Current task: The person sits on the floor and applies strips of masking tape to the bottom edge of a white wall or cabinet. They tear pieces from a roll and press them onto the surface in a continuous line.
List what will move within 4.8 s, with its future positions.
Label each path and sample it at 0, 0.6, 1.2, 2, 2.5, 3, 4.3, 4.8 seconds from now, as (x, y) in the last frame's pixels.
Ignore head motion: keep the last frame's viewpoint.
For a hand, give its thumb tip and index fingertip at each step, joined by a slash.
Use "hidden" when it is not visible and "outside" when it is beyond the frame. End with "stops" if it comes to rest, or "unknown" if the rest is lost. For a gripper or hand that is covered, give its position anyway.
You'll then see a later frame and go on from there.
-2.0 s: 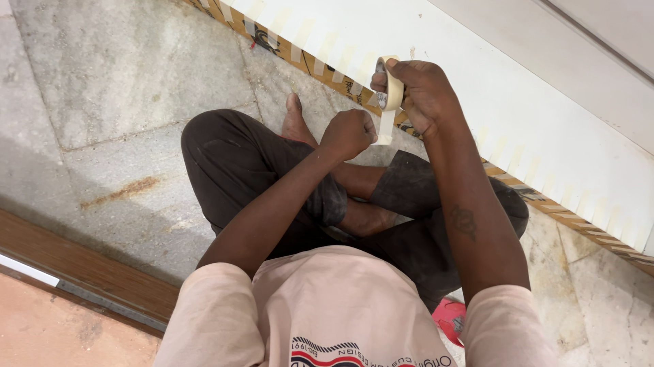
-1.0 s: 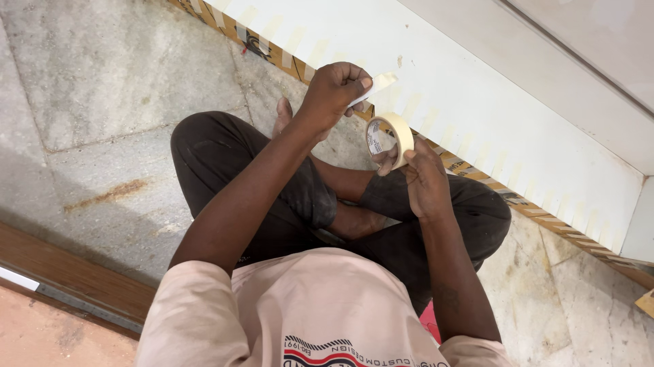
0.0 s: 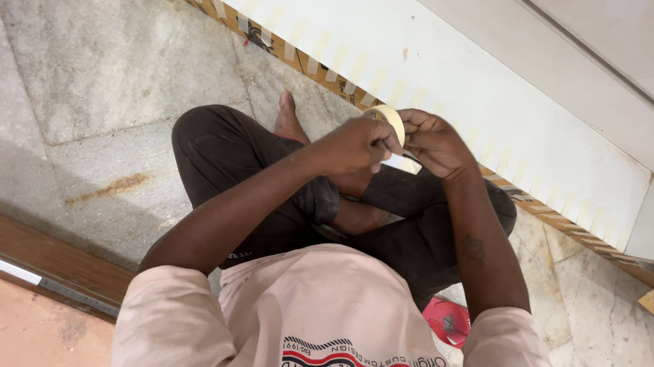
roll of cream masking tape: (386, 122) (393, 102) (383, 141) (388, 114) (382, 110) (382, 111) (378, 142) (385, 133)
thin blade with masking tape wrapping: (400, 162) (368, 111) (383, 111) (379, 142) (372, 137) (375, 139) (386, 110) (397, 148)
left hand: (386, 150)/(394, 152) (368, 114)/(366, 103) (375, 108)/(371, 100) (372, 142)/(364, 134) (362, 136)/(359, 133) (364, 140)/(363, 139) (371, 102)/(370, 108) (381, 146)/(382, 143)
right hand: (403, 136)/(387, 118) (405, 111)/(393, 98) (429, 126)/(375, 139) (400, 102)/(402, 92) (399, 100)/(400, 92) (399, 97)/(397, 89) (376, 172)/(378, 152) (407, 127)/(386, 123)

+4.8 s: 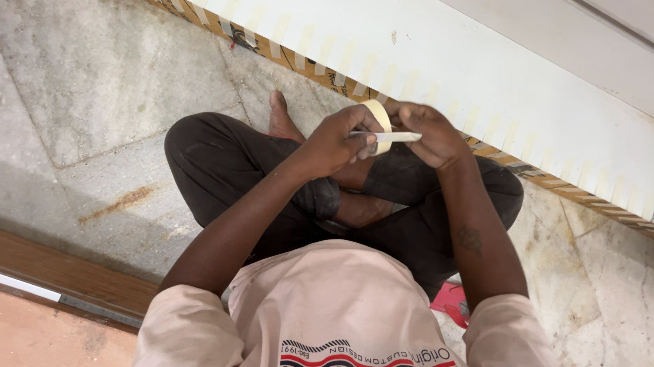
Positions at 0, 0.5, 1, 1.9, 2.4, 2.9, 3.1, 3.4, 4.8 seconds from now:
roll of cream masking tape: (378, 121) (385, 125) (376, 130) (378, 150) (388, 134) (381, 121) (380, 111) (389, 100) (382, 134)
thin blade with masking tape wrapping: (389, 137) (382, 152) (373, 158) (388, 116) (397, 155) (387, 151) (381, 142) (375, 134) (401, 166)
left hand: (373, 135)/(374, 132) (371, 149)/(368, 146) (366, 157)/(362, 154) (367, 113)/(366, 119) (377, 154)/(375, 150) (375, 151)/(369, 150) (371, 144)/(365, 144) (367, 137)/(367, 135) (377, 160)/(373, 152)
right hand: (399, 113)/(378, 111) (385, 123)/(383, 120) (380, 121)/(380, 121) (401, 158)/(369, 156) (426, 114)/(383, 120) (386, 113)/(383, 118) (386, 107)/(381, 112) (401, 104)/(391, 101) (424, 117)/(389, 106)

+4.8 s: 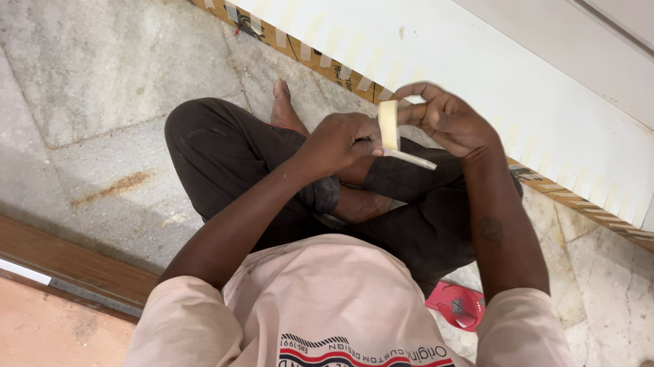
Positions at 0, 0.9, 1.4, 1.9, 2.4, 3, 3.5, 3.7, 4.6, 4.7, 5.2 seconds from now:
roll of cream masking tape: (388, 125) (402, 79) (425, 103) (424, 110) (453, 106) (479, 57) (477, 85) (461, 100) (453, 103) (458, 97) (470, 88)
thin blade with masking tape wrapping: (406, 158) (382, 96) (442, 66) (458, 80) (482, 130) (466, 93) (491, 53) (486, 51) (471, 144) (471, 139) (470, 123)
left hand: (382, 152)/(378, 143) (383, 97)/(374, 102) (400, 68)/(402, 70) (426, 63)/(422, 70) (452, 100)/(448, 102) (451, 88)/(443, 88) (443, 64)/(441, 68) (442, 62)/(442, 63) (448, 117)/(445, 119) (445, 116)/(442, 116) (440, 86)/(434, 90)
right hand: (433, 109)/(397, 97) (404, 93)/(415, 89) (453, 124)/(414, 124) (420, 144)/(407, 121) (482, 112)/(456, 89) (485, 58)/(475, 62) (488, 104)/(465, 113) (468, 128)/(449, 122) (481, 111)/(457, 104) (481, 107)/(458, 105) (498, 85)/(471, 89)

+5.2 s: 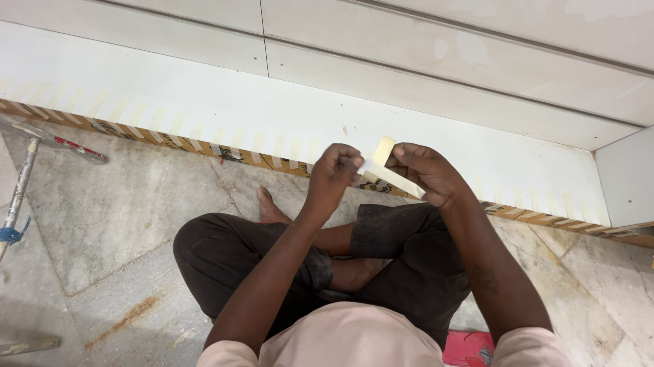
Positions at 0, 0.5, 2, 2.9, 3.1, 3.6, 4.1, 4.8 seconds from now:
roll of cream masking tape: (381, 155) (398, 132) (352, 176) (359, 190) (360, 188) (359, 189) (353, 195) (362, 167)
thin blade with masking tape wrapping: (391, 177) (375, 155) (339, 156) (345, 171) (352, 168) (349, 171) (344, 169) (357, 193)
left hand: (359, 160)/(358, 163) (341, 155)/(329, 134) (339, 167)/(333, 154) (345, 181)/(340, 169) (347, 171)/(342, 167) (346, 173)/(339, 170) (338, 169)/(329, 171) (349, 193)/(344, 191)
right hand: (397, 147)/(384, 155) (395, 154)/(392, 141) (351, 188)/(355, 185) (361, 204)/(362, 199) (361, 205)/(363, 199) (361, 204)/(362, 199) (360, 209)/(359, 202) (402, 159)/(400, 132)

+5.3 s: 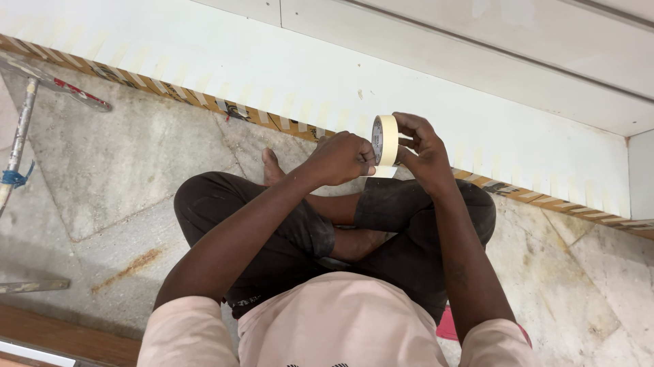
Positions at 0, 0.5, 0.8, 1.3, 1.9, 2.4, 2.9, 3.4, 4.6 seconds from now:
roll of cream masking tape: (385, 141) (391, 145) (385, 146) (374, 164) (415, 150) (408, 117) (388, 149) (421, 138) (386, 153)
thin blade with masking tape wrapping: (381, 172) (388, 165) (383, 151) (369, 134) (379, 143) (396, 153) (380, 122) (386, 135) (382, 115)
left hand: (374, 174)/(369, 170) (381, 167)/(376, 163) (375, 152)/(371, 149) (363, 133)/(357, 133) (371, 140)/(366, 141) (385, 152)/(382, 150) (373, 123)/(366, 124) (378, 134)/(374, 133) (371, 118)/(365, 121)
right hand: (392, 146)/(397, 119) (398, 159)/(393, 146) (387, 176)/(379, 163) (386, 176)/(380, 170) (448, 165)/(454, 143) (417, 149)/(430, 103) (392, 166)/(391, 162) (462, 131)/(460, 105) (392, 155)/(380, 154)

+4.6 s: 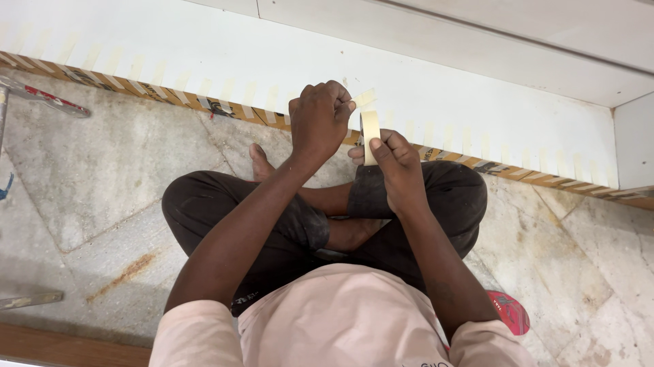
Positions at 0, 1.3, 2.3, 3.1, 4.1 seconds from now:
roll of cream masking tape: (370, 138) hidden (370, 160) (413, 120) (447, 149)
thin blade with masking tape wrapping: (363, 100) (366, 112) (358, 106) (329, 119) (263, 133)
left hand: (352, 104)/(346, 106) (357, 120)/(351, 120) (347, 106)/(342, 106) (328, 113)/(333, 112) (260, 129)/(260, 131)
right hand: (375, 139)/(363, 139) (356, 135)/(380, 110) (385, 125)/(378, 130) (442, 117)/(429, 97) (317, 182)/(314, 179)

